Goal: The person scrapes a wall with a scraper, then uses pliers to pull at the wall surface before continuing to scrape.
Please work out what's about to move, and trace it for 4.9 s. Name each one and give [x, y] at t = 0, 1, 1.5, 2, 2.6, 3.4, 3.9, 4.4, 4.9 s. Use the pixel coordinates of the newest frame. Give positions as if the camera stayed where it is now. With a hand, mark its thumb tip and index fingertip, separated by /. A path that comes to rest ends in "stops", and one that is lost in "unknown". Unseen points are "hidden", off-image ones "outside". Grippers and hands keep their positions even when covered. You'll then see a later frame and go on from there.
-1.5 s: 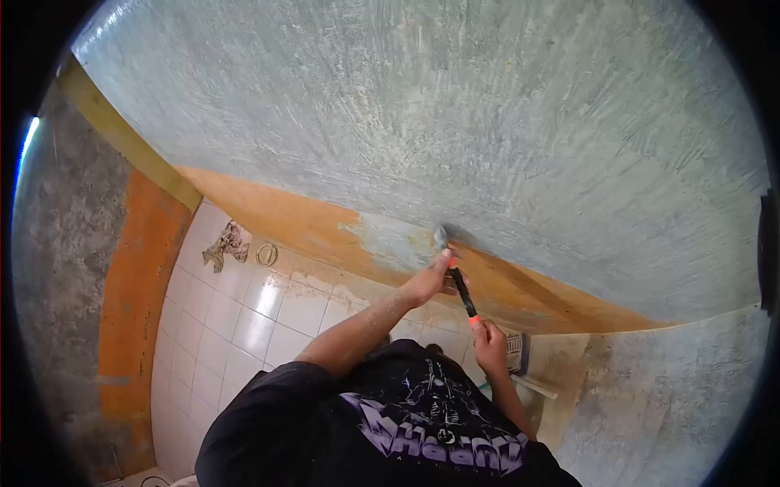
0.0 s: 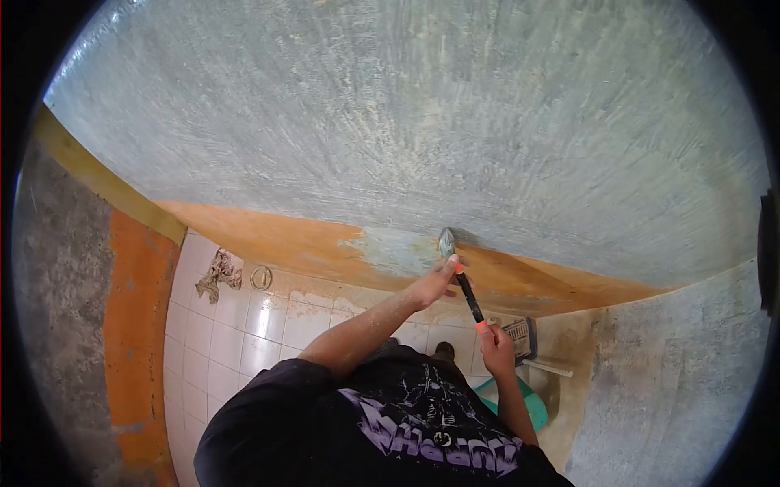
scraper with black and orange handle: [464, 286] [445, 285] [441, 280] [460, 289] [440, 286] [426, 283] [437, 282] [423, 278] [428, 278]
left hand: [449, 255]/[462, 263] [429, 252]/[444, 261] [430, 251]/[443, 254] [451, 253]/[457, 264] [423, 248]/[435, 258] [410, 247]/[424, 257] [423, 249]/[435, 257] [409, 246]/[422, 256] [412, 246]/[424, 258]
right hand: [480, 326]/[479, 334] [463, 325]/[464, 335] [467, 319]/[468, 328] [478, 327]/[472, 336] [459, 318]/[457, 325] [449, 318]/[447, 325] [457, 320]/[454, 329] [446, 315]/[445, 325] [451, 316]/[447, 324]

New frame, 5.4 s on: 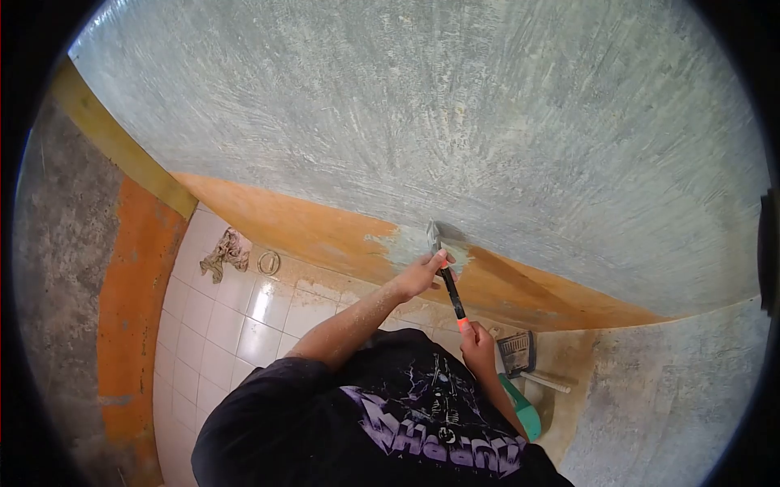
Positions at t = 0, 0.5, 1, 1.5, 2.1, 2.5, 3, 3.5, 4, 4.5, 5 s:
scraper with black and orange handle: [450, 282] [458, 284] [451, 279] [447, 281] [457, 284] [448, 281] [430, 274] [450, 280] [445, 281] [436, 278] [429, 277]
left hand: [444, 250]/[453, 264] [449, 251]/[458, 264] [447, 250]/[455, 261] [440, 248]/[450, 261] [449, 250]/[456, 264] [440, 248]/[448, 259] [419, 240]/[432, 253] [438, 246]/[448, 259] [437, 250]/[447, 262] [431, 247]/[441, 260] [422, 245]/[431, 255]
right hand: [465, 325]/[461, 332] [474, 324]/[469, 334] [473, 320]/[470, 333] [464, 321]/[464, 330] [472, 324]/[467, 338] [462, 322]/[460, 332] [452, 311]/[453, 321] [467, 319]/[463, 333] [460, 321]/[458, 335] [454, 320]/[452, 334] [445, 316]/[441, 328]

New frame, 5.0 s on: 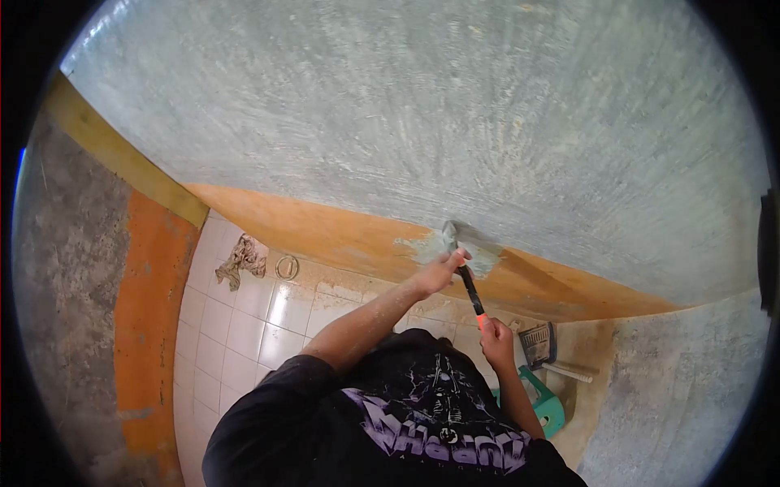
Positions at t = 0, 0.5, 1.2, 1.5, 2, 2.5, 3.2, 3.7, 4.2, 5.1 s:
scraper with black and orange handle: [467, 280] [426, 289] [519, 374] [547, 361] [609, 342] [656, 342] [670, 327] stops
left hand: [460, 249]/[467, 258] [414, 257]/[425, 268] [520, 343]/[527, 346] [546, 328]/[555, 328] [614, 309]/[624, 321] [660, 314]/[663, 326] [676, 316]/[673, 321] [676, 314]/[675, 319] [675, 314]/[674, 319] [672, 313]/[669, 318]
right hand: [483, 317]/[479, 329] [443, 326]/[442, 337] [520, 409]/[515, 403] [545, 395]/[539, 392] [601, 372]/[593, 377] [650, 370]/[646, 374] [670, 347]/[667, 354] [675, 342]/[673, 349] [674, 344]/[672, 351] [668, 344]/[666, 351]

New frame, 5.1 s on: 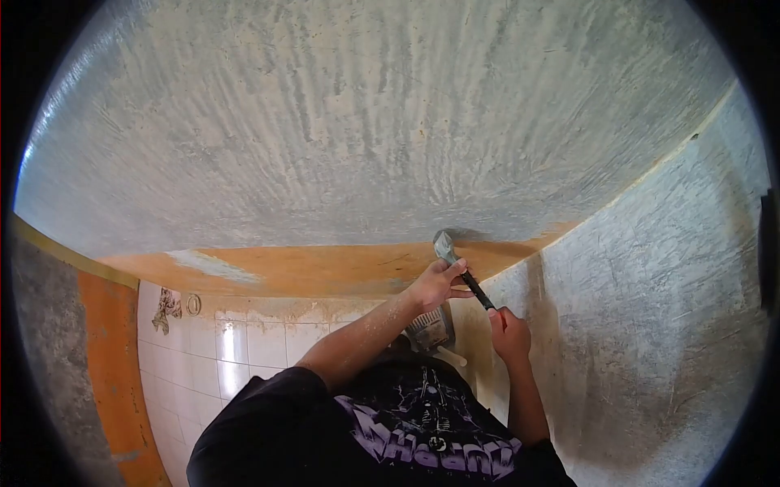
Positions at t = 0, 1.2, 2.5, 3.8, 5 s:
scraper with black and orange handle: [470, 280] [460, 280] [421, 281] [341, 281] [292, 291]
left hand: [463, 260]/[470, 269] [455, 262]/[461, 270] [409, 262]/[419, 270] [325, 260]/[335, 269] [274, 270]/[286, 277]
right hand: [495, 312]/[501, 322] [483, 313]/[488, 322] [446, 310]/[457, 320] [367, 310]/[380, 319] [322, 332]/[325, 334]

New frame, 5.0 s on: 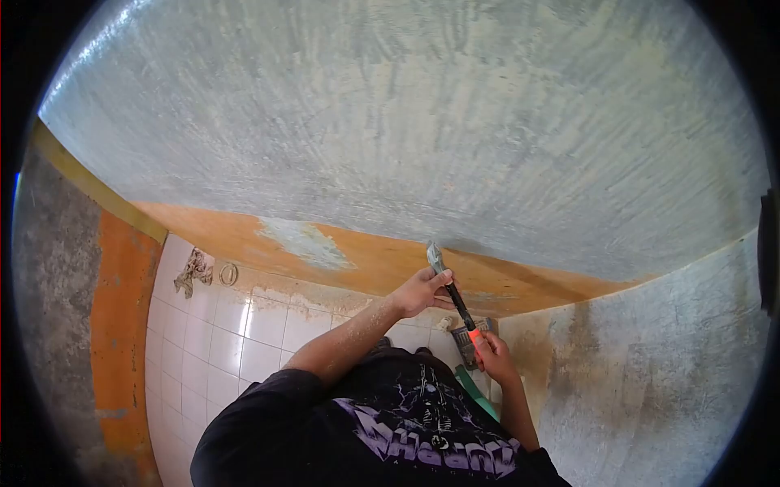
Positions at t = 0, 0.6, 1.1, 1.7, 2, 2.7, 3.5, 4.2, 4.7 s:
scraper with black and orange handle: [455, 295] [481, 295] [460, 294] [464, 292] [448, 287] [373, 273] [348, 267] [354, 274] [355, 273]
left hand: [449, 272]/[455, 280] [475, 274]/[475, 274] [439, 261]/[457, 262] [442, 260]/[463, 261] [425, 257]/[448, 258] [346, 240]/[372, 244] [326, 239]/[345, 249] [333, 242]/[352, 253] [335, 240]/[356, 253]
right hand: [476, 338]/[472, 341] [500, 334]/[494, 338] [480, 331]/[477, 335] [486, 330]/[482, 331] [472, 325]/[471, 327] [397, 310]/[402, 314] [371, 308]/[377, 311] [374, 314]/[379, 320] [371, 314]/[376, 320]

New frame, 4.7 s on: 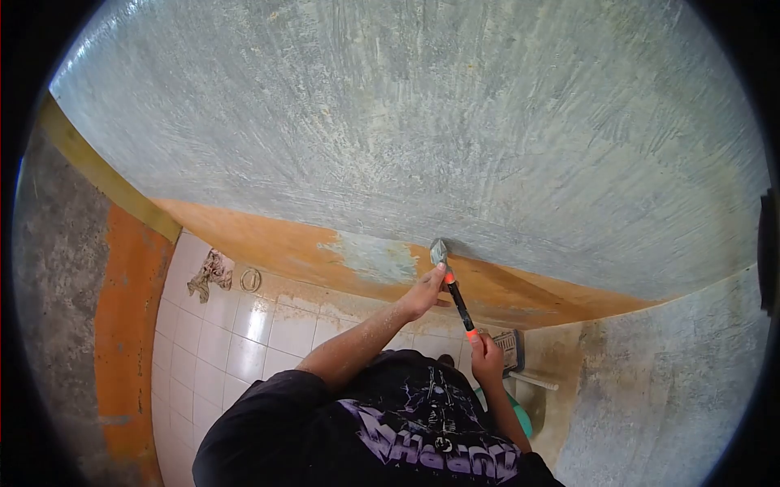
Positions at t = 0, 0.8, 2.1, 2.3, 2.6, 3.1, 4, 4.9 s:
scraper with black and orange handle: [457, 297] [450, 294] [421, 288] [455, 296] stops
left hand: [440, 264]/[454, 276] [432, 262]/[445, 272] [402, 258]/[417, 267] [442, 266]/[448, 275] [452, 267]/[456, 278] [443, 265]/[451, 276] stops
right hand: [474, 336]/[473, 341] [470, 336]/[471, 340] [444, 327]/[447, 331] [471, 337]/[472, 341] [477, 339]/[479, 342] [472, 336]/[477, 338] [475, 338]/[480, 342] [469, 338]/[473, 343]

